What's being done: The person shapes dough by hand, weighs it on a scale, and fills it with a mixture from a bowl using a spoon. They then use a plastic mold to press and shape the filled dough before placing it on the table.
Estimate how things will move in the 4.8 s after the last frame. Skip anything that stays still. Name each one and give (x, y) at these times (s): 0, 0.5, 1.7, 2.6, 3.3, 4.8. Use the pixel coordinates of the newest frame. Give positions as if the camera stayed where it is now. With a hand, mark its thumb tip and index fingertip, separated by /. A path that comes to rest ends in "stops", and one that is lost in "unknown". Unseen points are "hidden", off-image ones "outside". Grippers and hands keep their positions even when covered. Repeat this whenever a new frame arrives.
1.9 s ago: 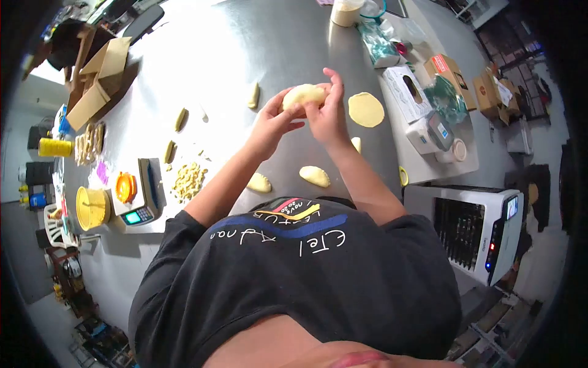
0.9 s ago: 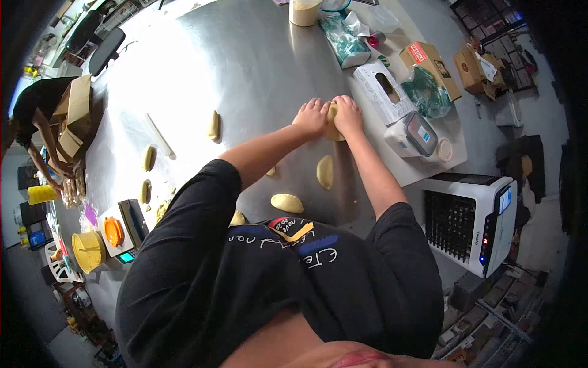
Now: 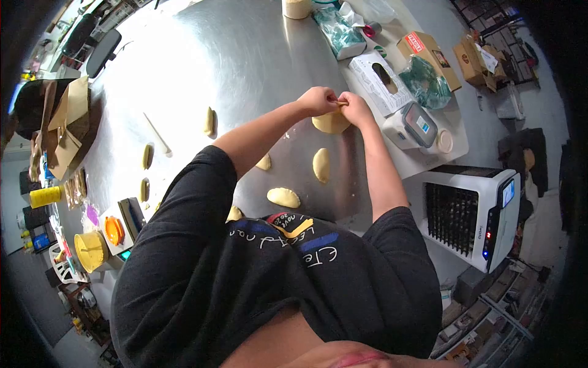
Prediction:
flat dough disc: (331, 120) (335, 115) (117, 253) (108, 232) stops
left hand: (336, 107)/(331, 101) (332, 106)/(332, 102) (110, 253)/(114, 243) (105, 232)/(106, 227) (106, 235)/(104, 229) (84, 267)/(85, 267)
right hand: (342, 106)/(339, 103) (343, 105)/(341, 102) (114, 244)/(110, 242) (116, 240)/(109, 239) (119, 243)/(110, 241) (84, 250)/(87, 249)

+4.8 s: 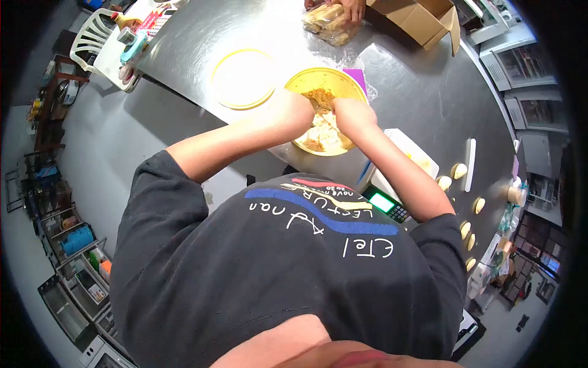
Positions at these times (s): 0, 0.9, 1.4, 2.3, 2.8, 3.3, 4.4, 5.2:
large metal spoon: hidden (318, 123) (315, 108) (383, 140) (443, 195) (440, 205) (467, 205) (465, 211)
slender metal spoon: (311, 101) (314, 77) (313, 78) (315, 80) (410, 174) (422, 202) (409, 235) (411, 237)
scoop of pale filling: hidden hidden hidden (352, 117) (424, 165) (420, 173) (459, 173) (456, 176)
left hand: (292, 119)/(288, 120) (291, 83)/(291, 82) (294, 85)/(291, 83) (295, 99)/(289, 99) (389, 193)/(385, 188) (408, 217)/(403, 213) (392, 234)/(391, 232) (391, 237)/(391, 234)
right hand: (342, 115)/(341, 116) (337, 143)/(337, 144) (336, 118)/(333, 119) (412, 161)/(397, 148) (452, 213)/(447, 200) (446, 219)/(442, 205) (465, 225)/(466, 212) (465, 232)/(466, 219)

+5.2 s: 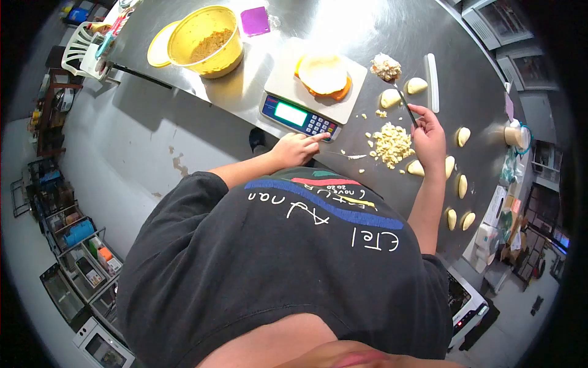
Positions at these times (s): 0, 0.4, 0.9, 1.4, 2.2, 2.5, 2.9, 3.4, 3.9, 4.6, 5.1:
large metal spoon: (400, 93) (383, 83) (356, 83) (352, 87) (383, 81) (402, 85) (401, 88) (373, 78) (309, 56) (226, 26) (202, 60)
slender metal spoon: (343, 155) (293, 90) (307, 79) (316, 82) (315, 81) (306, 66) (292, 61) (263, 46) (179, 33) (155, 34) (155, 30)
scoop of pale filling: (386, 67) (368, 61) (334, 66) (326, 73) stops
left hand: (313, 155)/(310, 151) (274, 112)/(275, 111) (285, 97)/(287, 97) (296, 99)/(294, 97) (295, 99)/(293, 96) (289, 88)/(291, 90) (281, 83)/(284, 85) (240, 72)/(251, 77) (166, 59)/(179, 61) (143, 57)/(156, 56) (147, 58)/(158, 58)
right hand: (416, 130)/(409, 108) (402, 116)/(394, 97) (378, 104)/(367, 87) (379, 104)/(363, 90) (409, 113)/(398, 94) (423, 127)/(414, 103) (419, 132)/(411, 105) (385, 122)/(382, 98) (317, 101)/(308, 73) (229, 46)/(223, 33) (206, 88)/(199, 63)

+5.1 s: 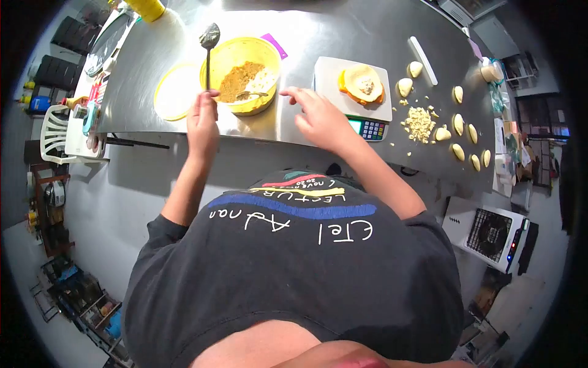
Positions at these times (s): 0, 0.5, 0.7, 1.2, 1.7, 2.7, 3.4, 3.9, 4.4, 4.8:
flat dough disc: (363, 83) (363, 83) (363, 83) (359, 81) (337, 89) (439, 87) (442, 96) (450, 99) stops
orange plastic pastry mold: (362, 86) (362, 86) (362, 87) (358, 84) (334, 92) (431, 87) (437, 97) (443, 100) stops
slender metal spoon: (209, 63) (378, 70) (389, 72) (374, 69) (349, 69) (472, 78) (471, 94) (470, 97) stops
scoop of pale filling: (367, 86) (367, 86) (367, 86) (362, 87) (341, 91) (439, 89) (442, 97) (449, 102) stops
left hand: (207, 96)/(219, 96) (333, 108)/(336, 103) (323, 104)/(323, 103) (324, 83)/(314, 82) (314, 79)/(318, 83) (429, 60)/(448, 74) (434, 68)/(452, 84) (443, 70)/(459, 87) (439, 71)/(457, 86) (440, 68)/(457, 82)
right hand: (304, 117)/(286, 93) (376, 104)/(375, 96) (386, 103)/(390, 94) (371, 97)/(379, 80) (362, 101)/(363, 77) (488, 92)/(486, 84) (494, 99)/(491, 95) (489, 101)/(487, 96) (493, 102)/(489, 98) (494, 103)/(492, 100)

